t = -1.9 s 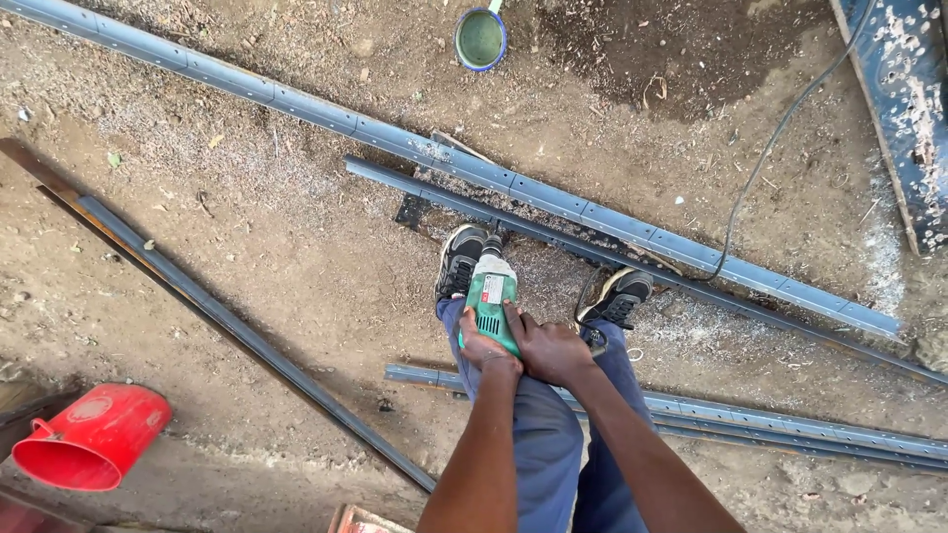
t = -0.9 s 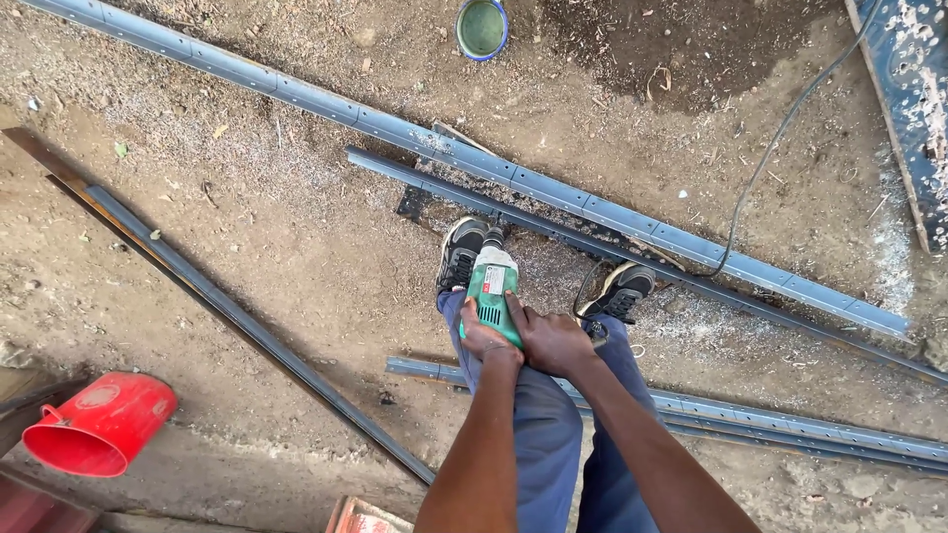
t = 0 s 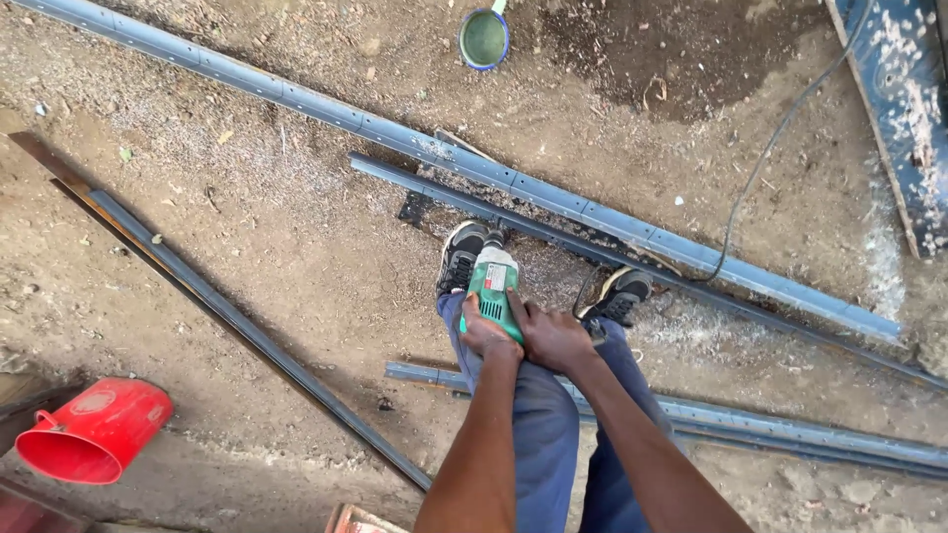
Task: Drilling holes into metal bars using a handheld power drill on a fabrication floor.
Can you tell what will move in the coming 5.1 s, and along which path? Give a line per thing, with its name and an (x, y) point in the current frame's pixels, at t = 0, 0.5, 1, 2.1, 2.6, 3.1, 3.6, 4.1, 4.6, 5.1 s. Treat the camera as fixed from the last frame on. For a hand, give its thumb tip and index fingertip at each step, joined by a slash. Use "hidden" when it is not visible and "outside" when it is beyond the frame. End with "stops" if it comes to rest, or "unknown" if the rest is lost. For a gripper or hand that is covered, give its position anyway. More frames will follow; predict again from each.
green corded power drill: (493, 290) (488, 296) (517, 335) (504, 333) (496, 292) (483, 290) (470, 285) stops
left hand: (480, 286)/(487, 295) (473, 283)/(481, 296) (523, 340)/(504, 328) (492, 284)/(518, 303) (498, 245)/(503, 253) (492, 245)/(497, 253) (456, 285)/(451, 272) (461, 288)/(453, 283) (472, 283)/(453, 276) (471, 285)/(454, 277)
right hand: (531, 337)/(509, 291) (527, 338)/(506, 301) (529, 410)/(545, 349) (527, 394)/(535, 363) (505, 346)/(517, 321) (483, 340)/(506, 295) (479, 341)/(498, 294) (480, 347)/(483, 296) (477, 353)/(492, 298) (476, 352)/(492, 298)

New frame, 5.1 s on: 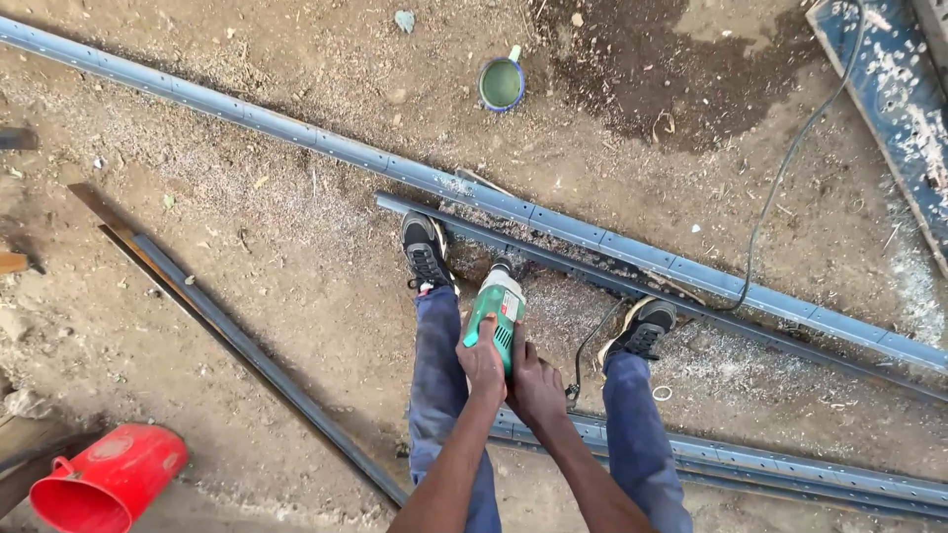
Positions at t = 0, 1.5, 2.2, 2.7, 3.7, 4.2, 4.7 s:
green corded power drill: (496, 312) (491, 297) (508, 296) (501, 294) (505, 287) stops
left hand: (498, 310)/(480, 304) (461, 264)/(452, 272) (506, 307)/(487, 295) (496, 298)/(465, 306) (518, 283)/(487, 279) stops
right hand: (504, 381)/(518, 324) (473, 318)/(489, 278) (498, 363)/(522, 319) (497, 359)/(517, 317) (491, 351)/(521, 315) stops

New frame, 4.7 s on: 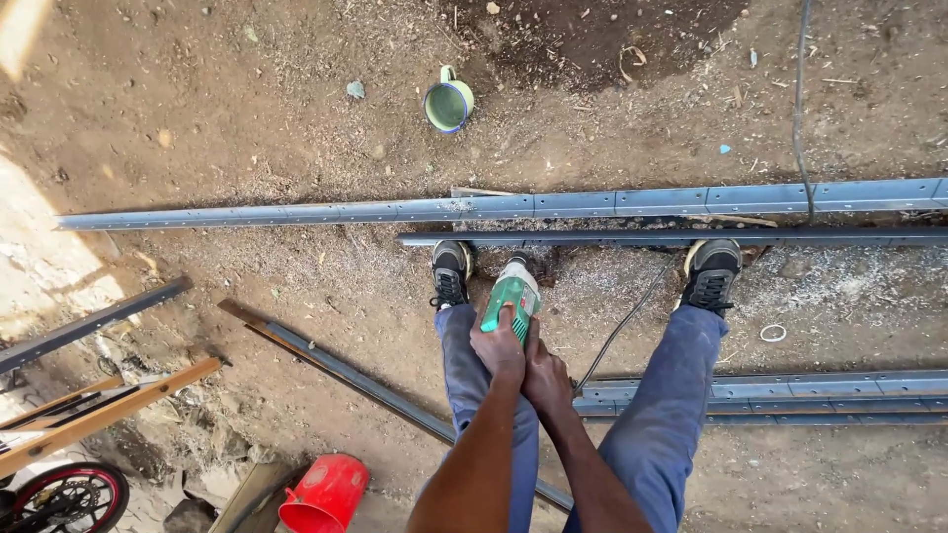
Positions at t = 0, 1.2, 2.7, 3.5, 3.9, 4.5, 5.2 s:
left hand: (513, 298)/(490, 300) (514, 299)/(491, 297) (514, 301)/(493, 298) (519, 299)/(497, 298) (518, 299)/(496, 295) (513, 311)/(500, 297) (509, 307)/(491, 324)

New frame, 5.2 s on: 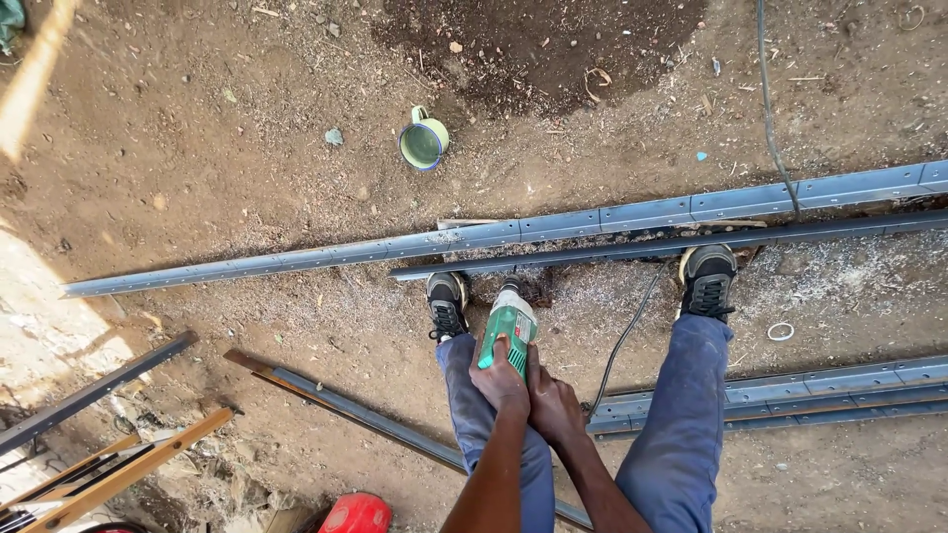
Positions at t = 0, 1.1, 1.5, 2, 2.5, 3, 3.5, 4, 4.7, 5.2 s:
green corded power drill: (508, 329) (506, 332) (509, 334) (502, 352) (513, 394) (466, 348) (458, 350) (449, 352) (434, 343) (426, 337)
left hand: (500, 338)/(485, 356) (503, 343)/(488, 342) (504, 341)/(488, 347) (489, 352)/(489, 355) (457, 397)/(498, 384) (445, 314)/(460, 316) (436, 316)/(460, 317) (427, 317)/(448, 320) (438, 354)/(419, 349) (413, 341)/(424, 351)
right hand: (528, 394)/(531, 346) (525, 395)/(531, 344) (534, 399)/(533, 345) (529, 407)/(515, 361) (550, 447)/(538, 390) (496, 394)/(478, 347) (490, 395)/(467, 348) (480, 395)/(461, 349) (480, 387)/(470, 338) (463, 395)/(450, 342)

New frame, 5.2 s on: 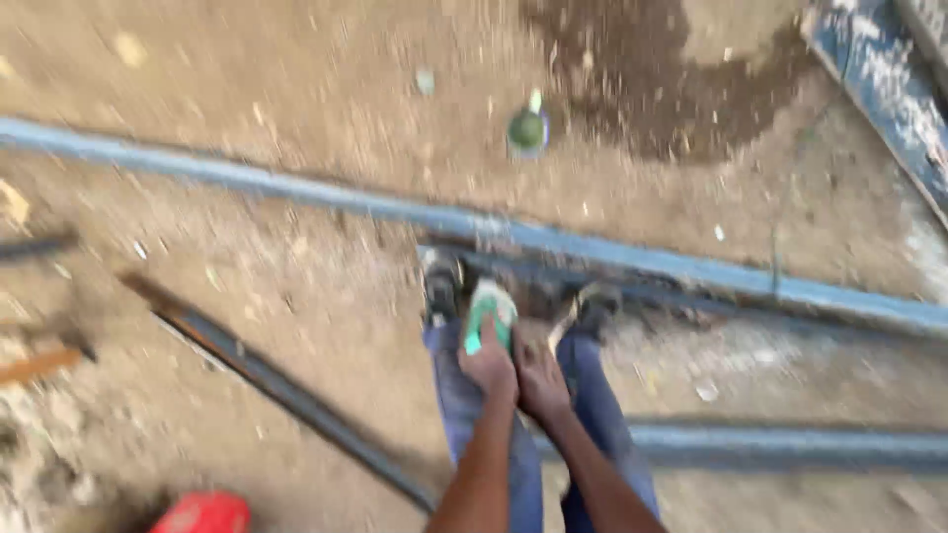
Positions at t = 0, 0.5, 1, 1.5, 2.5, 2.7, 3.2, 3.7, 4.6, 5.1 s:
left hand: (486, 317)/(482, 331) (491, 322)/(469, 343) (479, 323)/(456, 339) (477, 322)/(458, 320) (479, 319)/(457, 320) (482, 315)/(460, 314) (480, 327)/(457, 325) (489, 313)/(465, 311) stops
right hand: (508, 383)/(515, 328) (506, 384)/(515, 333) (492, 379)/(506, 333) (483, 382)/(500, 337) (487, 376)/(504, 331) stops

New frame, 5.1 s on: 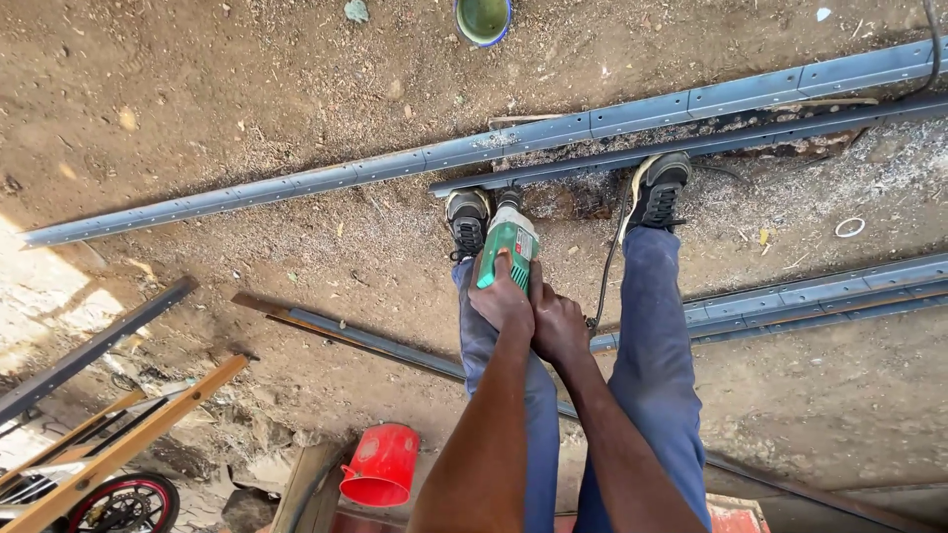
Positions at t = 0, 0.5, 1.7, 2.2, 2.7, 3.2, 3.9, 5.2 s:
left hand: (504, 257)/(485, 259) (512, 278)/(495, 279) (515, 252)/(492, 256) (512, 254)/(490, 258) (510, 256)/(490, 260) (510, 254)/(491, 259) (510, 255)/(491, 259) (507, 256)/(495, 266)
right hand: (526, 314)/(535, 262) (543, 322)/(544, 271) (538, 310)/(543, 258) (536, 309)/(542, 257) (542, 309)/(544, 257) (539, 308)/(541, 255) (536, 306)/(539, 255) (546, 301)/(539, 251)

